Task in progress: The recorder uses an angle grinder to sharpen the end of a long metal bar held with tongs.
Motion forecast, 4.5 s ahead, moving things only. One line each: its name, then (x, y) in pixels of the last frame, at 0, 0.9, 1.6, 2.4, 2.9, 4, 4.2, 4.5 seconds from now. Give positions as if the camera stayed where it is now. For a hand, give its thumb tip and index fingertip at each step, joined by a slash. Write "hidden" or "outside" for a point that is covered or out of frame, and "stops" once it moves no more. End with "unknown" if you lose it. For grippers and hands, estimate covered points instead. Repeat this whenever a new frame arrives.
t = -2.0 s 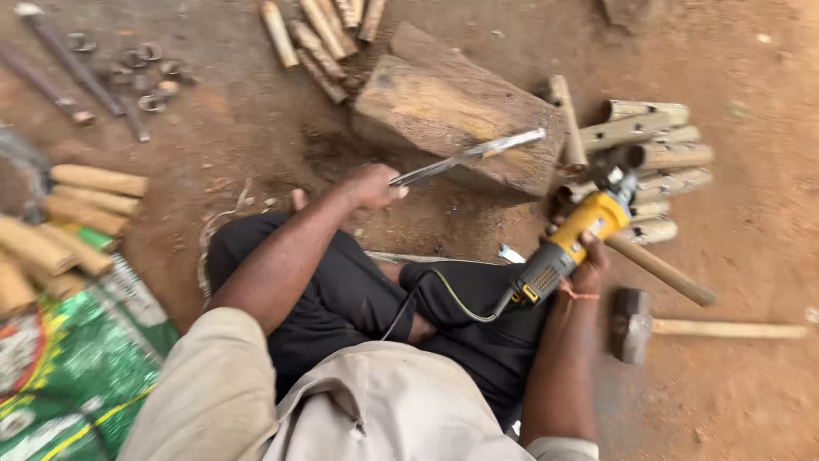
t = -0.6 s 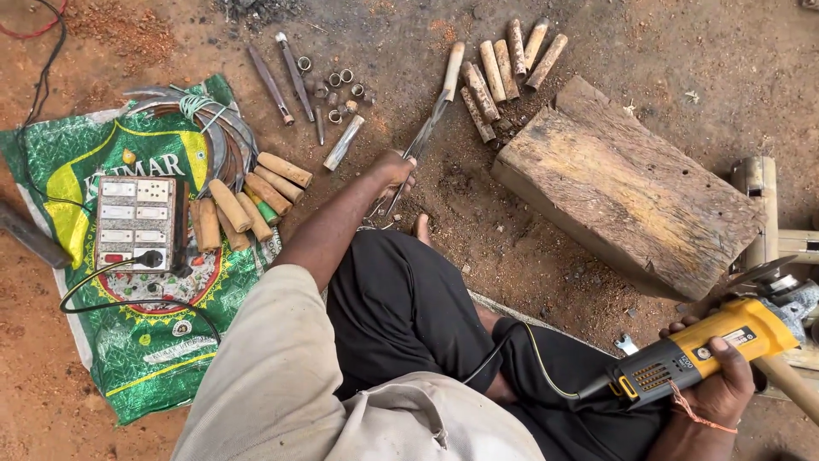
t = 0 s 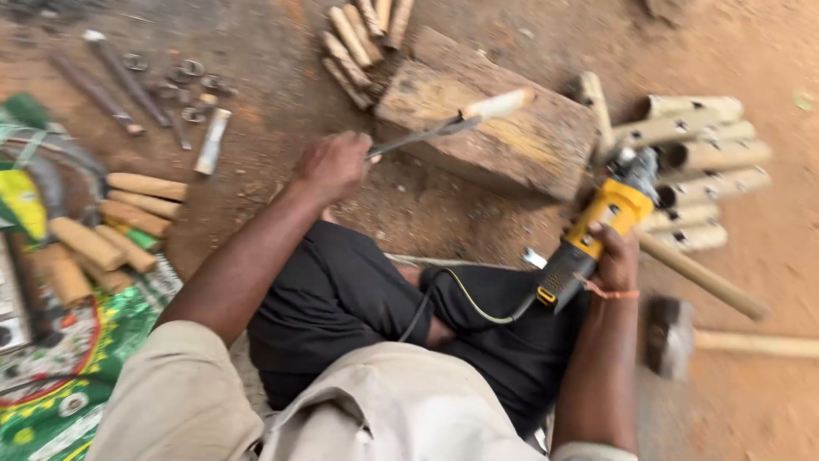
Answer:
yellow angle grinder: (601, 228) (579, 156) (572, 143) (561, 151) (582, 145) (572, 148) (588, 147) (570, 153)
long metal tongs: (412, 138) (438, 150) (433, 146) (432, 149) (440, 152) stops
rusty tan metal tube: (499, 105) (502, 122) (490, 114) (484, 117) (497, 113) (495, 115) (497, 115) (490, 117)
left hand: (373, 155)/(360, 156) (396, 162)/(396, 160) (407, 183)/(398, 175) (396, 183)/(393, 176) (398, 166)/(397, 161) (401, 168)/(402, 154) (400, 174)/(403, 167) (400, 173)/(403, 172)
right hand: (592, 225)/(595, 202) (554, 185)/(593, 159) (551, 168)/(584, 146) (544, 178)/(573, 151) (559, 171)/(592, 149) (556, 174)/(585, 150) (567, 172)/(600, 152) (559, 177)/(581, 152)

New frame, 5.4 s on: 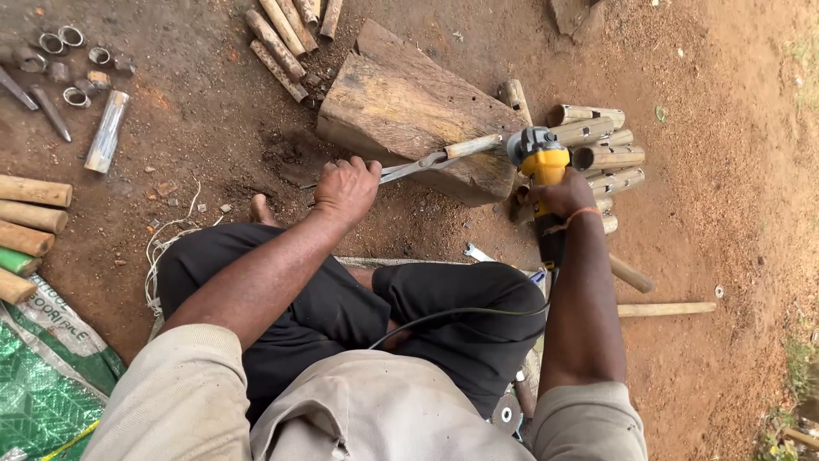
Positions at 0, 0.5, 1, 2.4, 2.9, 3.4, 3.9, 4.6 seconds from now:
yellow angle grinder: (548, 177) (540, 181) (553, 184) (541, 190) (522, 188) (526, 188) (532, 188) (520, 194)
left hand: (363, 178)/(361, 166) (361, 181)/(358, 171) (361, 196)/(362, 183) (369, 196)/(359, 188) (351, 199)/(358, 190) (354, 186)/(352, 184) (362, 209)/(358, 196) (349, 203)/(357, 198)
right hand: (529, 197)/(541, 185) (522, 203)/(542, 187) (533, 203)/(555, 183) (523, 211)/(545, 187) (507, 210)/(534, 181) (511, 212)/(531, 190) (515, 208)/(535, 188) (504, 211)/(529, 188)

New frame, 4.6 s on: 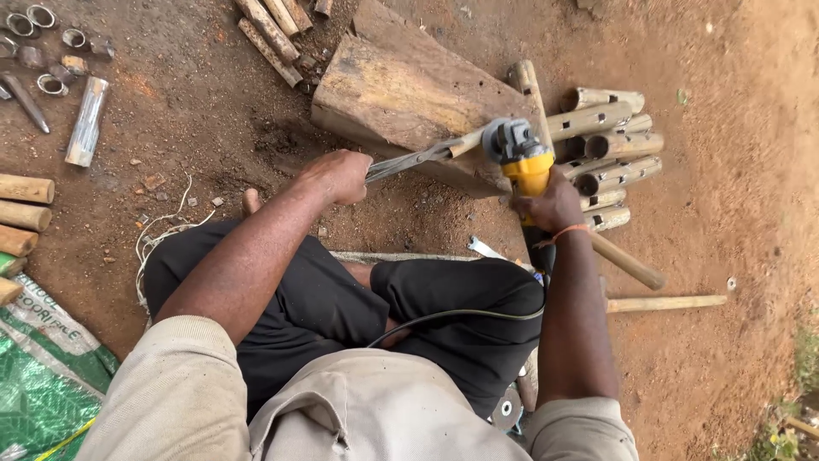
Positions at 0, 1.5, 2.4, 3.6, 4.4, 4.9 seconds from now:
yellow angle grinder: (529, 179) (527, 171) (538, 168) (525, 167) (529, 162) (532, 154)
rusty tan metal tube: (470, 141) (465, 141) (466, 137) (465, 135) (465, 125) (467, 123)
left hand: (349, 192)/(358, 186) (362, 206)/(361, 195) (356, 206)/(356, 196) (379, 187)/(372, 187) stops
right hand: (511, 198)/(538, 173) (515, 197)/(533, 171) (522, 193)/(537, 170) (508, 195)/(538, 158) (513, 186)/(540, 159) (512, 181)/(538, 153)

